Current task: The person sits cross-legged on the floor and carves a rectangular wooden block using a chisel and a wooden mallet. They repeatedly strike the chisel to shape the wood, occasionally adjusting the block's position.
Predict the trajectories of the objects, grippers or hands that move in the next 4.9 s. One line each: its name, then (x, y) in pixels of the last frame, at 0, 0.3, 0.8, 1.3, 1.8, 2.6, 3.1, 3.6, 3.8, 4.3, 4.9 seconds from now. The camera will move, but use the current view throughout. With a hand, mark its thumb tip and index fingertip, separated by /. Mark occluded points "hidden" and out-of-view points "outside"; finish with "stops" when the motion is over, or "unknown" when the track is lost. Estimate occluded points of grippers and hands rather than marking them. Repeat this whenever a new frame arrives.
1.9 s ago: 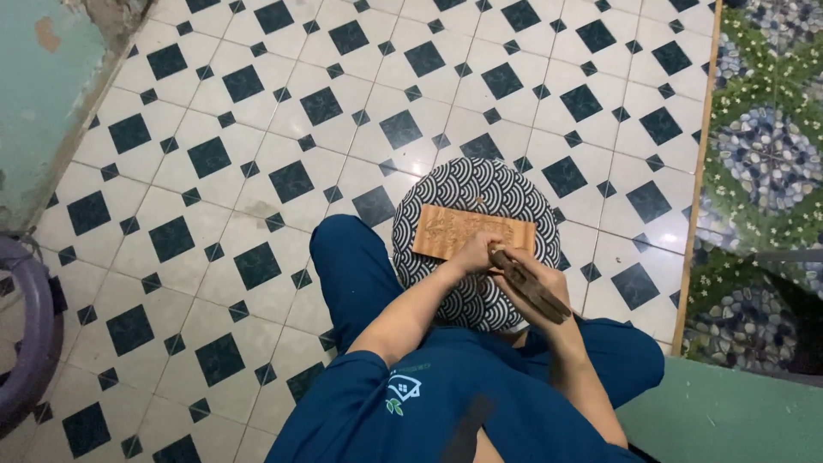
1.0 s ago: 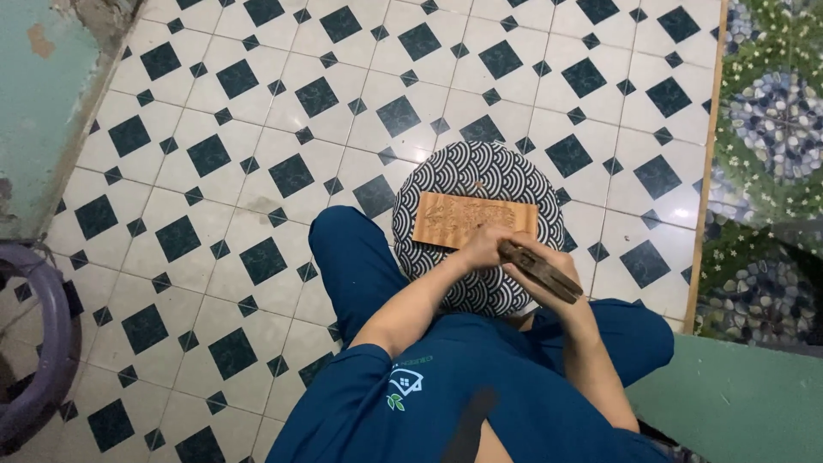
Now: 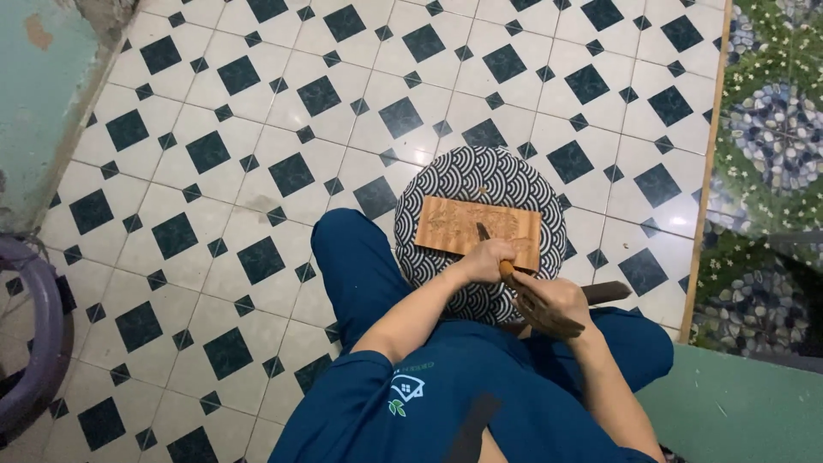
left hand: (519, 275)/(506, 268) (517, 276)/(504, 266) (513, 274)/(501, 267) (515, 278)/(502, 267) (513, 274)/(504, 263) (511, 268)/(506, 259) (519, 269)/(509, 258) (514, 262)/(509, 252) (512, 264)/(508, 253) (508, 262)/(510, 254) (504, 246)/(510, 243)
right hand: (519, 293)/(521, 279) (513, 299)/(510, 276) (519, 296)/(502, 275) (531, 302)/(513, 281) (533, 312)/(515, 284) (530, 302)/(514, 276) (522, 298)/(514, 272) (528, 293)/(519, 271) (527, 295)/(516, 269) (525, 286)/(513, 262) (522, 280)/(504, 261)

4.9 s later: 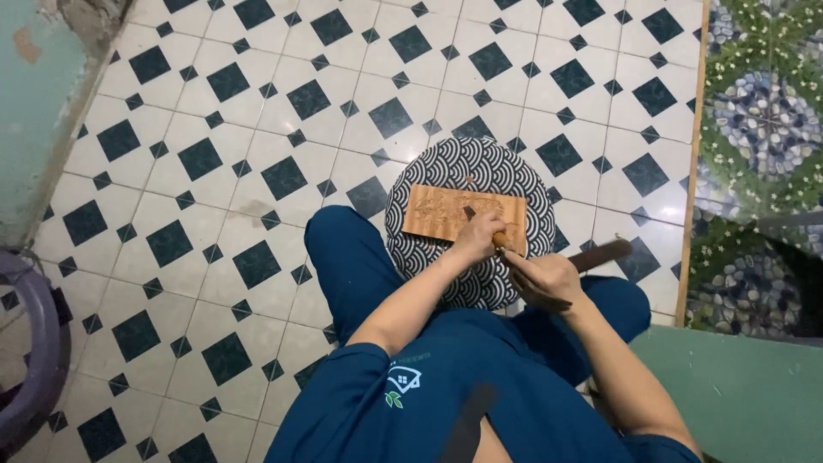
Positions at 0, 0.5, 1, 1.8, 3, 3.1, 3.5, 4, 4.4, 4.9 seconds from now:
dark wooden mallet: (549, 280) (538, 279) (529, 271) (520, 261) (544, 277) (542, 281) (549, 287) stops
left hand: (499, 237)/(505, 234) (497, 231)/(502, 218) (508, 234)/(495, 225) (512, 240)/(510, 226) (512, 244)/(500, 244) (506, 240)/(498, 241) (513, 255)/(506, 253) stops
right hand: (517, 266)/(499, 248) (508, 264)/(498, 243) (498, 260)/(499, 238) (487, 254)/(490, 237) (514, 273)/(499, 250) (513, 273)/(498, 255) (516, 281)/(502, 261) (519, 284)/(500, 259) (520, 282)/(507, 259) (513, 279)/(505, 256)

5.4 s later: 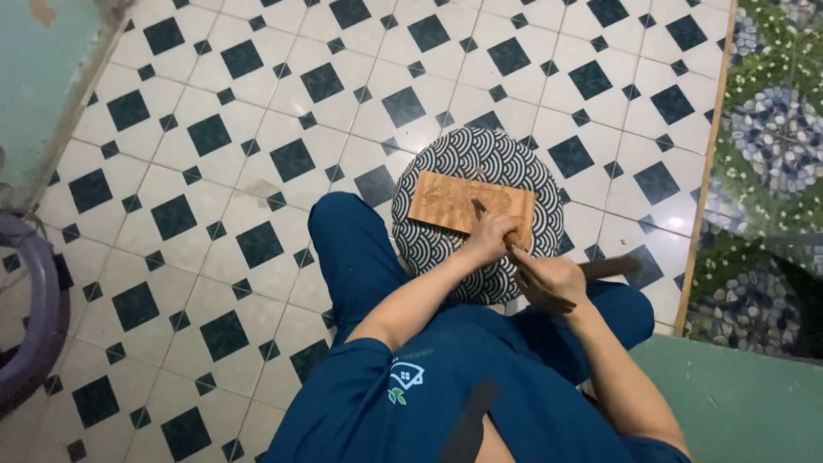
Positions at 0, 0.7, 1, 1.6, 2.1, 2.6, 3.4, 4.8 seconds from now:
chisel with wooden handle: (499, 228) (497, 233) (496, 232) (488, 231) (488, 232) (492, 228) (505, 242) (521, 251)
dark wooden mallet: (553, 282) (560, 289) (559, 282) (567, 287) (552, 279) (553, 281) (605, 316) (617, 315)
left hand: (523, 237)/(516, 235) (523, 245)/(509, 244) (522, 248)/(507, 244) (512, 247)/(508, 244) (506, 245)/(510, 248) (508, 234)/(514, 240) (499, 250)/(515, 239) (525, 260)/(531, 251)
right hand: (521, 274)/(511, 245) (532, 275)/(525, 249) (526, 271)/(513, 248) (539, 278)/(530, 256) (523, 270)/(508, 248) (525, 272)/(509, 249) (574, 295)/(580, 290) (587, 296)/(596, 282)

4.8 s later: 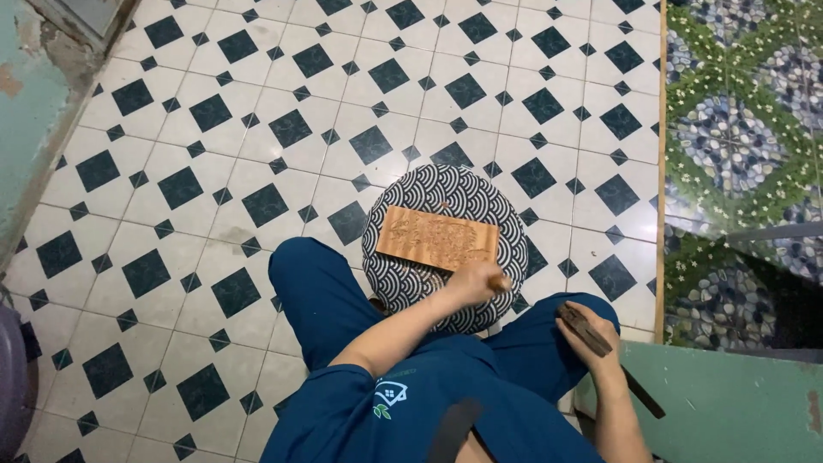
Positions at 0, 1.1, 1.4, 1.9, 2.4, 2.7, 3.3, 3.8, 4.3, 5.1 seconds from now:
chisel with wooden handle: (492, 280) (465, 262) (459, 261) (458, 264) (461, 263) (456, 259) (460, 262) stops
dark wooden mallet: (590, 336) (503, 298) (492, 292) (499, 290) (497, 290) (492, 289) (489, 283) (503, 288) (497, 288) (496, 291)
left hand: (497, 289)/(501, 280) (484, 261)/(478, 258) (481, 259)/(478, 256) (483, 265)/(482, 260) (482, 266)/(479, 258) (475, 253)/(473, 252) (483, 275)/(478, 258) (483, 268)/(478, 254) (483, 268)/(479, 262) (473, 272)/(473, 259)
right hand: (560, 319)/(568, 304) (463, 284)/(466, 258) (454, 288)/(457, 261) (458, 279)/(464, 251) (457, 278)/(461, 253) (456, 280)/(456, 258) (454, 277)/(458, 255) stops

